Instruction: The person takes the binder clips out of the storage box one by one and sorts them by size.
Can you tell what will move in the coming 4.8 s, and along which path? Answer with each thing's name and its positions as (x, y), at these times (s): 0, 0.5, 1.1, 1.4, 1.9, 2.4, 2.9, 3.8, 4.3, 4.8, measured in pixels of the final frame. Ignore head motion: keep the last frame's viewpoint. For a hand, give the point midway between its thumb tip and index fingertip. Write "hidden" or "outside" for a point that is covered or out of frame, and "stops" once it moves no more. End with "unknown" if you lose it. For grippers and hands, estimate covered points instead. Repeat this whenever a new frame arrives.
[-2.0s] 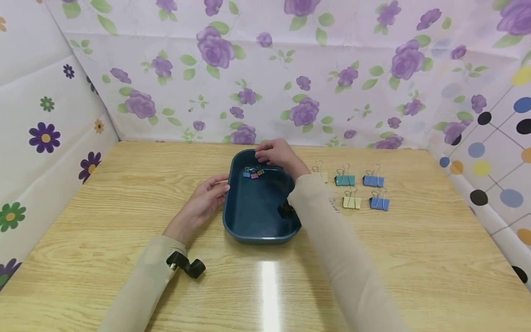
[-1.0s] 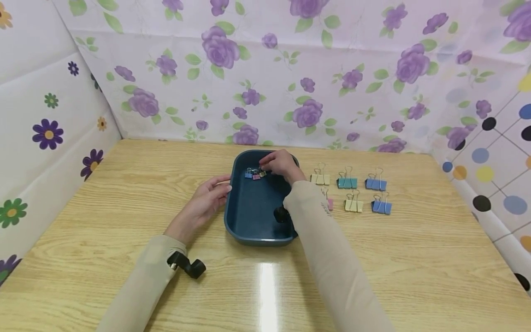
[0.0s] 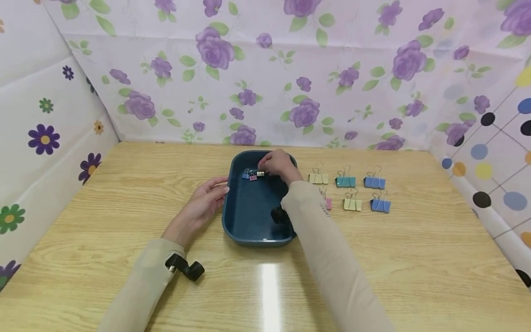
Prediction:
small yellow binder clip: (261, 173) (246, 155) (278, 153) (293, 162) (308, 174) (317, 194) (325, 216) (326, 226) stops
right hand: (256, 167) (242, 149) (272, 146) (288, 155) (303, 166) (311, 185) (319, 207) (320, 217) (323, 208) (324, 170)

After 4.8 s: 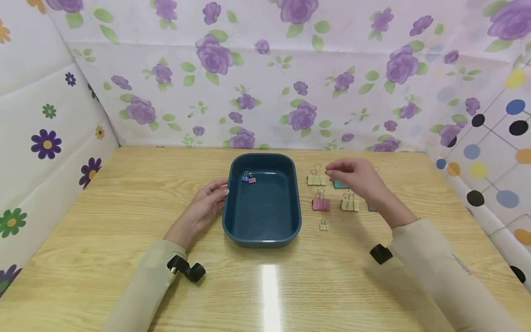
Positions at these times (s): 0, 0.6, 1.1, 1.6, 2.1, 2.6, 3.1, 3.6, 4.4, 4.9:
small pink binder clip: (251, 180) (251, 180) (251, 180) (251, 180) (251, 180) (251, 180) (251, 180) (252, 180) (248, 172) (247, 160)
right hand: (321, 171) (281, 142) (254, 141) (245, 152) (250, 163) (251, 170) (247, 173) (248, 174) (243, 166) (242, 154)

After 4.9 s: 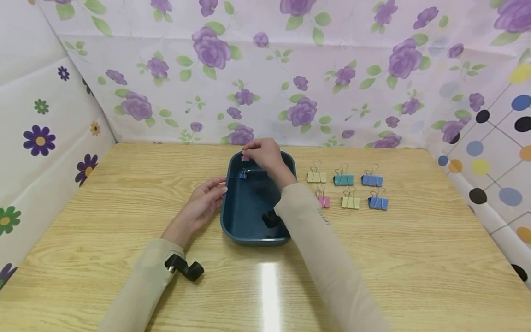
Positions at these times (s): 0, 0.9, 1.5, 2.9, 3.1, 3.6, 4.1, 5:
small pink binder clip: (246, 158) (262, 148) (292, 179) (340, 222) (346, 225) (351, 225) stops
right hand: (241, 151) (258, 141) (287, 170) (334, 212) (339, 216) (346, 217) (345, 217) (351, 188)

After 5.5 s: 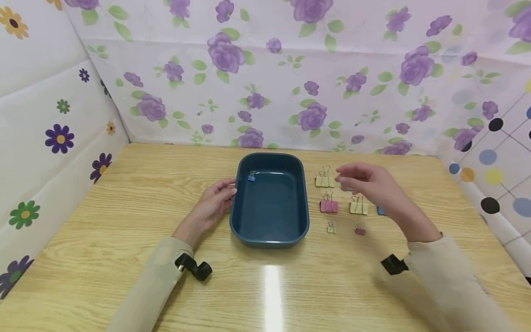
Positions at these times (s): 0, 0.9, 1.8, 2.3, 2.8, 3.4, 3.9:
right hand: (333, 174) (271, 124) (251, 154) (252, 167) (249, 172) stops

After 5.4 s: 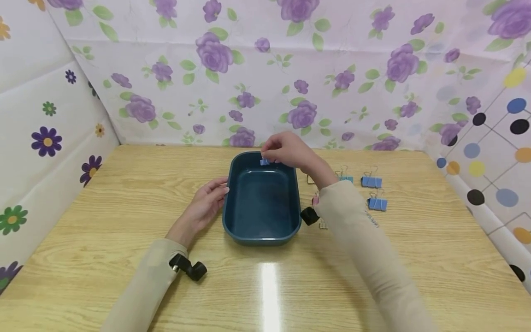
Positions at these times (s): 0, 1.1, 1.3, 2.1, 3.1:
small blue binder clip: (265, 161) (306, 193) (317, 200) (360, 210) (379, 225)
right hand: (260, 155) (302, 187) (311, 192) (353, 202) (372, 216)

